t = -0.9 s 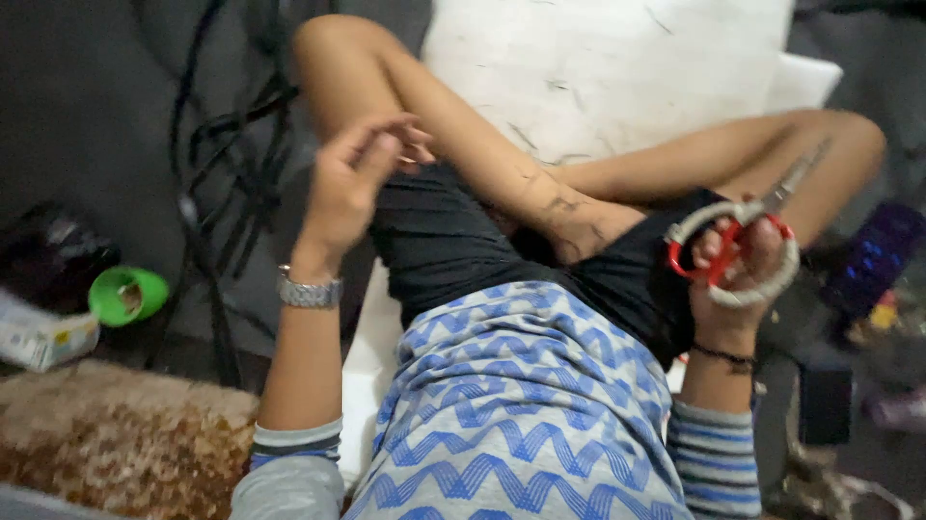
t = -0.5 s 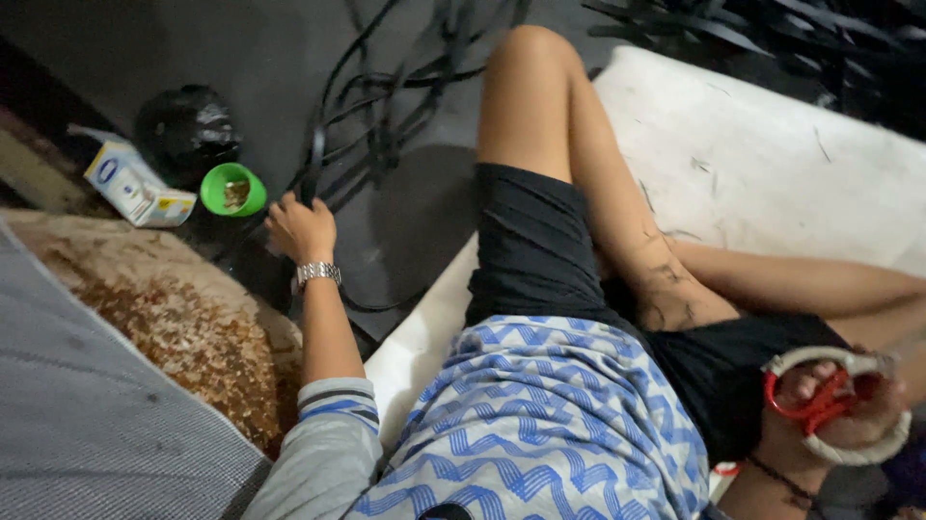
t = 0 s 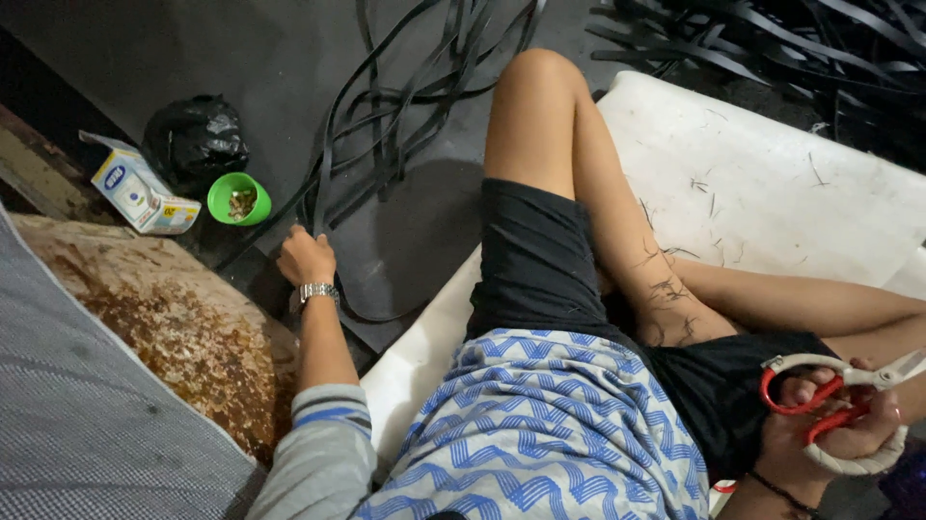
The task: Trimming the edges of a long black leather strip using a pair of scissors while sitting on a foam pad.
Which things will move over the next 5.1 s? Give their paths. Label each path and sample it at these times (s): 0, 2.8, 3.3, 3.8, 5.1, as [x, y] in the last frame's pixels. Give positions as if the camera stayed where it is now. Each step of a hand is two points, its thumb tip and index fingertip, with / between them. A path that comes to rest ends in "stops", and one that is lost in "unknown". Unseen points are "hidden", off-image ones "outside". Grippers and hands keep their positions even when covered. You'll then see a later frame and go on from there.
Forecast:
red and white handled scissors: [851, 393] hidden [863, 375] [884, 406] [884, 406]
long black leather strip: [321, 159] outside [631, 96] [670, 26] [709, 73]
left hand: [320, 236]/[304, 238] outside [633, 120]/[619, 85] [675, 5]/[691, 3] [688, 201]/[716, 220]

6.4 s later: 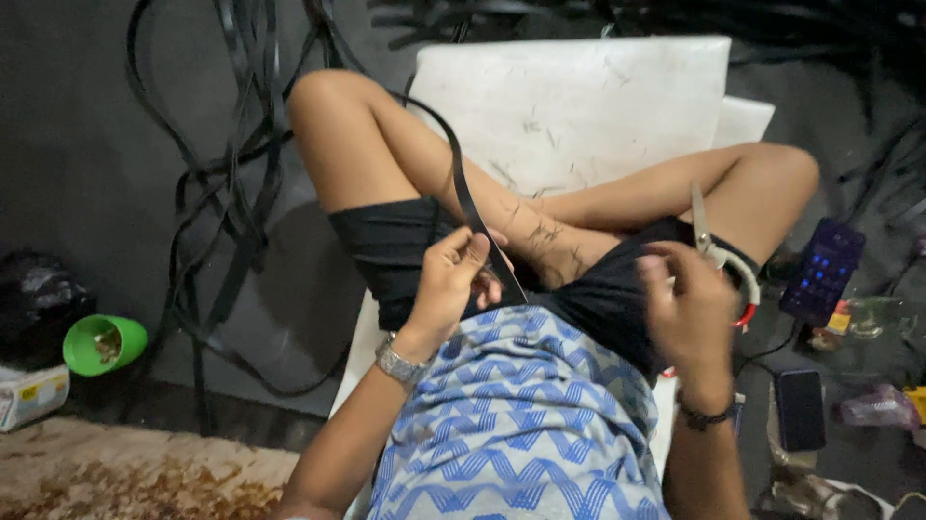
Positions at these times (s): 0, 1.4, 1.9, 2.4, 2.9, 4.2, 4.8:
red and white handled scissors: [715, 260] [575, 351] [575, 351] [574, 356] [579, 349] [590, 361] [574, 369]
long black leather strip: [463, 188] [469, 238] [470, 239] [472, 238] [483, 239] [465, 242] [477, 258]
left hand: [486, 235]/[502, 244] [518, 305]/[502, 258] [521, 306]/[505, 260] [522, 307]/[506, 257] [534, 319]/[518, 262] [493, 285]/[488, 265] [512, 308]/[505, 280]
right hand: [643, 262]/[644, 259] [545, 366]/[551, 329] [545, 368]/[552, 330] [550, 365]/[559, 345] [550, 360]/[559, 337] [564, 368]/[561, 351] [564, 376]/[561, 358]

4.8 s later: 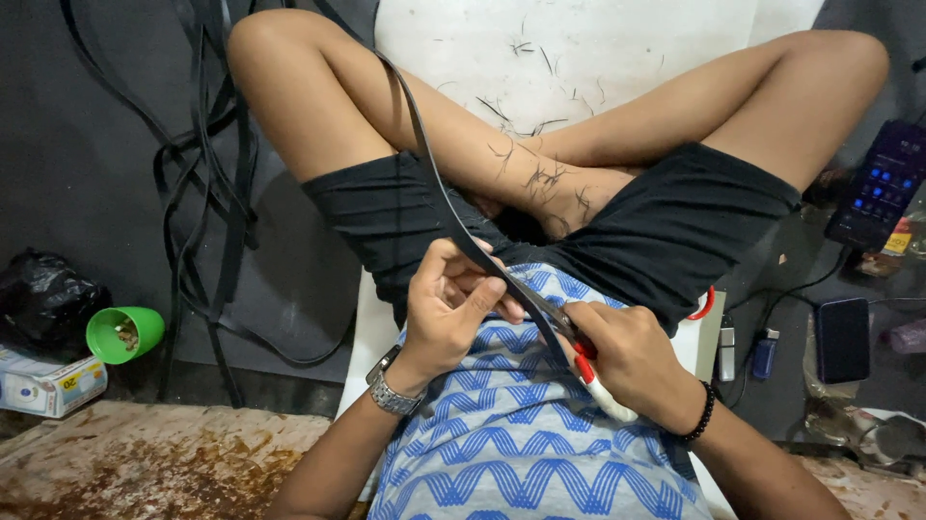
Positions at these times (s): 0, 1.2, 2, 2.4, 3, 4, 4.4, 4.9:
red and white handled scissors: [574, 344] [599, 329] [583, 332] [584, 332] [598, 330] [593, 335] [592, 334] [586, 328]
long black leather strip: [456, 228] [489, 220] [468, 225] [470, 228] [477, 228] [472, 228] [473, 231] [482, 234]
left hand: [499, 283]/[490, 251] [520, 282]/[514, 233] [505, 274]/[498, 271] [507, 280]/[500, 274] [514, 279]/[507, 273] [502, 271]/[502, 261] [504, 272]/[504, 263] [513, 278]/[514, 272]
right hand: [569, 343]/[566, 323] [567, 329]/[567, 325] [568, 331]/[574, 320] [575, 329]/[576, 324] [569, 312]/[574, 314] [569, 336]/[574, 308] [581, 334]/[579, 322] [571, 321]/[572, 311]

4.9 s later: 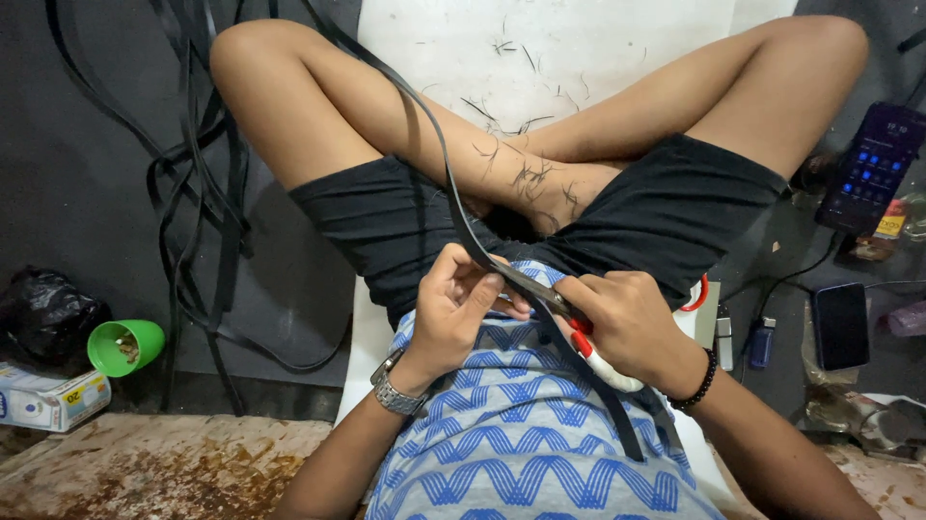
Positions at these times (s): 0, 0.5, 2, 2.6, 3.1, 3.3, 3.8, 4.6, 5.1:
red and white handled scissors: [574, 324] [604, 306] [575, 338] [571, 334] [563, 326] [566, 324] [648, 349] [606, 347] [580, 329]
long black leather strip: [464, 234] [468, 231] [466, 238] [462, 246] [463, 248] [464, 248] [482, 246] stops
left hand: [496, 276]/[498, 271] [491, 261]/[487, 252] [459, 245]/[464, 235] [474, 260]/[475, 254] [481, 267]/[480, 263] [477, 264]/[473, 260] [456, 242]/[452, 239] [474, 247]/[473, 244] [493, 262]/[491, 263]
right hand: [559, 318]/[560, 307] [568, 306]/[567, 299] [557, 330]/[561, 320] [557, 331]/[557, 315] [546, 323]/[554, 309] [546, 321]/[557, 314] [605, 342]/[603, 335] [577, 338]/[582, 317] [562, 321]/[569, 309]

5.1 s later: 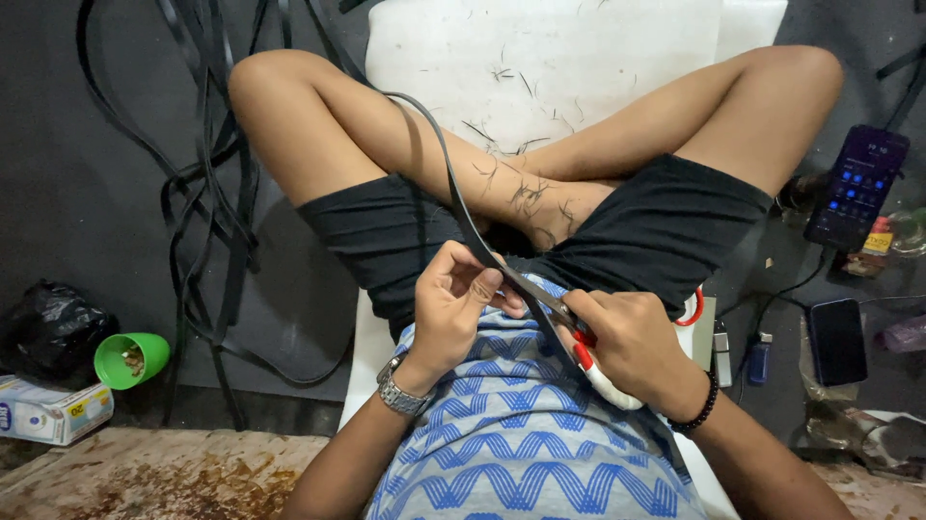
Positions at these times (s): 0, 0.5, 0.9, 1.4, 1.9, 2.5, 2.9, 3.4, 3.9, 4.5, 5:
red and white handled scissors: [577, 337] [573, 335] [581, 342] [605, 330] [571, 337] [567, 334] [571, 334] [586, 345] [622, 312] [562, 335] [566, 335]
left hand: [494, 270]/[491, 271] [507, 283]/[502, 284] [498, 281]/[498, 276] [458, 247]/[462, 240] [487, 268]/[483, 266] [503, 281]/[489, 256] [501, 283]/[488, 256] [460, 252]/[459, 237] [447, 245]/[448, 239] [487, 269]/[482, 255] [489, 272]/[475, 237]
right hand: [560, 328]/[566, 317] [556, 330]/[566, 321] [554, 327]/[563, 326] [564, 326]/[563, 328] [551, 332]/[555, 314] [549, 326]/[554, 315] [558, 326]/[558, 325] [549, 332]/[556, 334] [587, 315]/[594, 315] [543, 330]/[554, 320] [552, 336]/[557, 326]

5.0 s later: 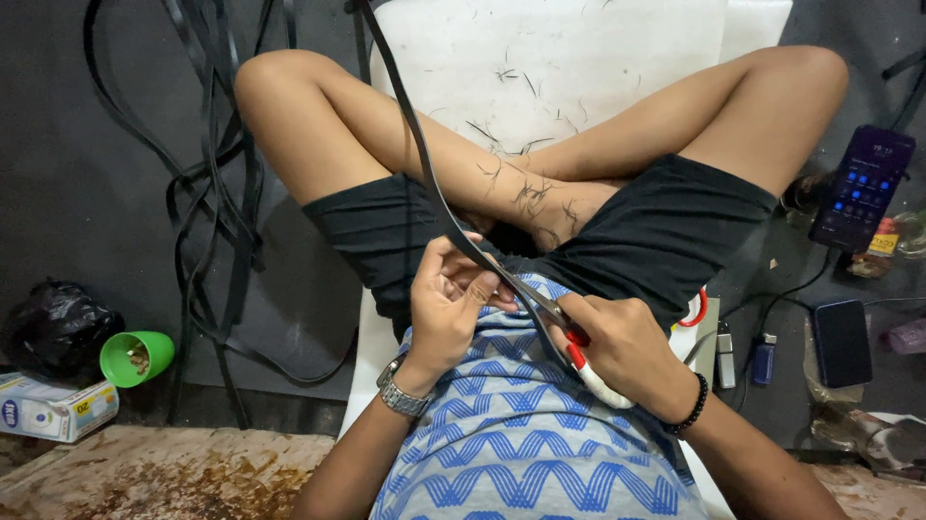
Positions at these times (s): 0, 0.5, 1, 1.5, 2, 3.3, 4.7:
red and white handled scissors: [570, 335] [570, 334] [578, 332] [606, 350] [569, 343] [616, 340] [573, 339]
long black leather strip: [485, 260] [491, 264] [494, 264] [490, 268] [481, 268] [486, 279] [488, 277]
left hand: [493, 272]/[480, 237] [511, 287]/[499, 251] [502, 281]/[496, 248] [451, 247]/[449, 237] [477, 268]/[470, 262] [436, 234]/[439, 221] [497, 287]/[495, 288]
right hand: [556, 337]/[561, 327] [551, 334]/[563, 327] [551, 328]/[555, 329] [570, 339]/[578, 328] [558, 345]/[556, 335] [581, 341]/[582, 345] [556, 330]/[560, 331]

